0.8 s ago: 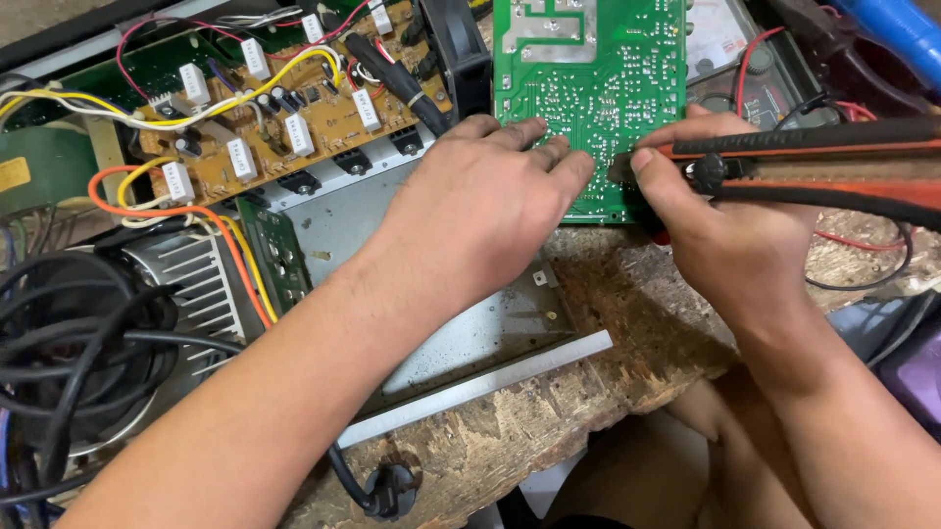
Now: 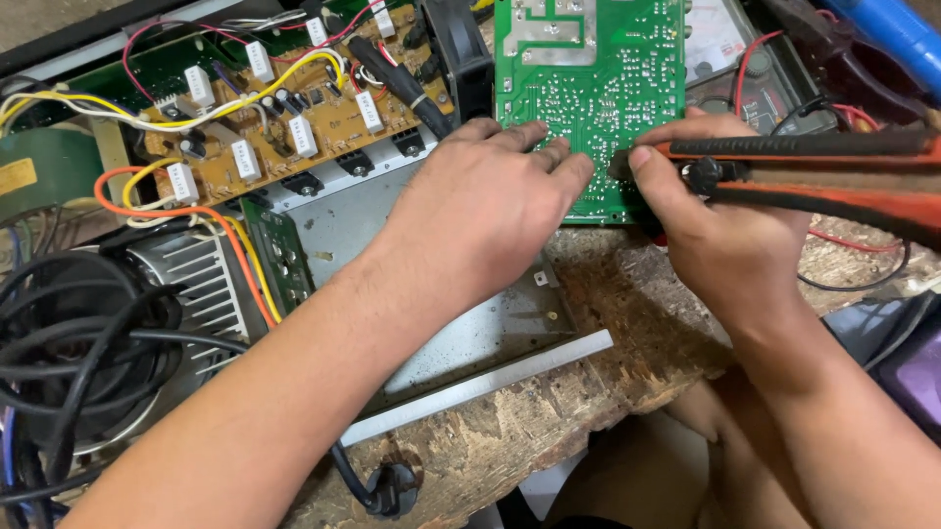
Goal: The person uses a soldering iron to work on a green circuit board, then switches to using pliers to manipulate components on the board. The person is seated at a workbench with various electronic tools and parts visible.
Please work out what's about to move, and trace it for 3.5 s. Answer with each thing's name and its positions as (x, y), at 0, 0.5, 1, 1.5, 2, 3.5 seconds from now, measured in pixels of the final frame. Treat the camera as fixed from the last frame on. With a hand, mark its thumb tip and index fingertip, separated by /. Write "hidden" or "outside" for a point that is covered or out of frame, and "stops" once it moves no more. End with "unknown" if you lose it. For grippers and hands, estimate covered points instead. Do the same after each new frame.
orange and black utility knife: (823, 173) (828, 168) (838, 170) outside (818, 224) outside
green circuit board: (591, 100) (591, 102) (592, 105) (596, 102) (597, 95) (621, 107)
left hand: (546, 201)/(575, 169) (541, 200)/(571, 171) (539, 203)/(574, 168) (516, 179)/(575, 173) (559, 207)/(578, 197) (586, 189)/(578, 174)
right hand: (644, 147)/(650, 147) (634, 151)/(644, 158) (647, 150)/(648, 153) (901, 58)/(885, 48) (641, 191)/(647, 168) (835, 79)/(895, 25)

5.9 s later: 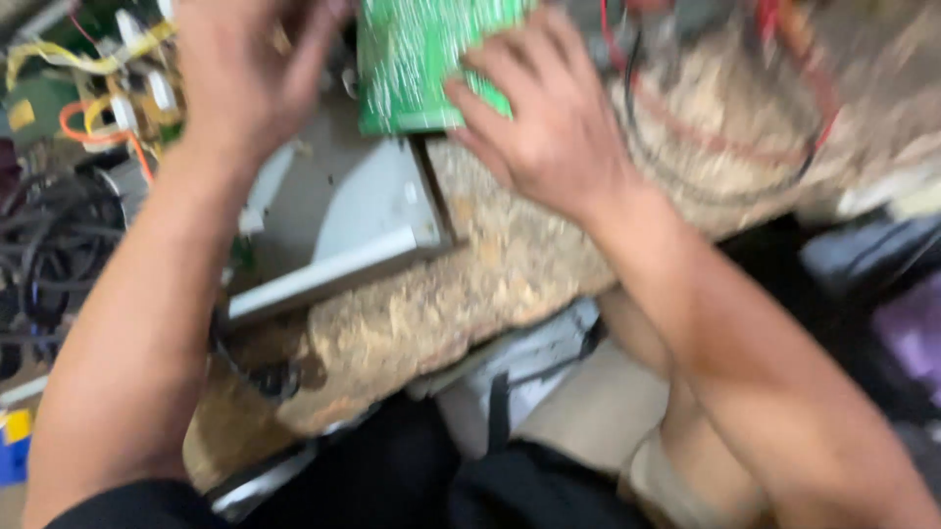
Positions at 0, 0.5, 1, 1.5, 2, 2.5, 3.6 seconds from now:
orange-handled soldering iron: outside outside hidden (412, 32) (705, 173) (732, 199) outside
green circuit board: (434, 44) outside outside outside (314, 5) outside (378, 0)
left hand: outside/(310, 24) (301, 20)/(308, 16) (318, 41)/(329, 46) (350, 114)/(365, 99) (302, 66)/(315, 57) (367, 20)/(367, 8) outside
right hand: (444, 121)/(454, 79) outside unknown

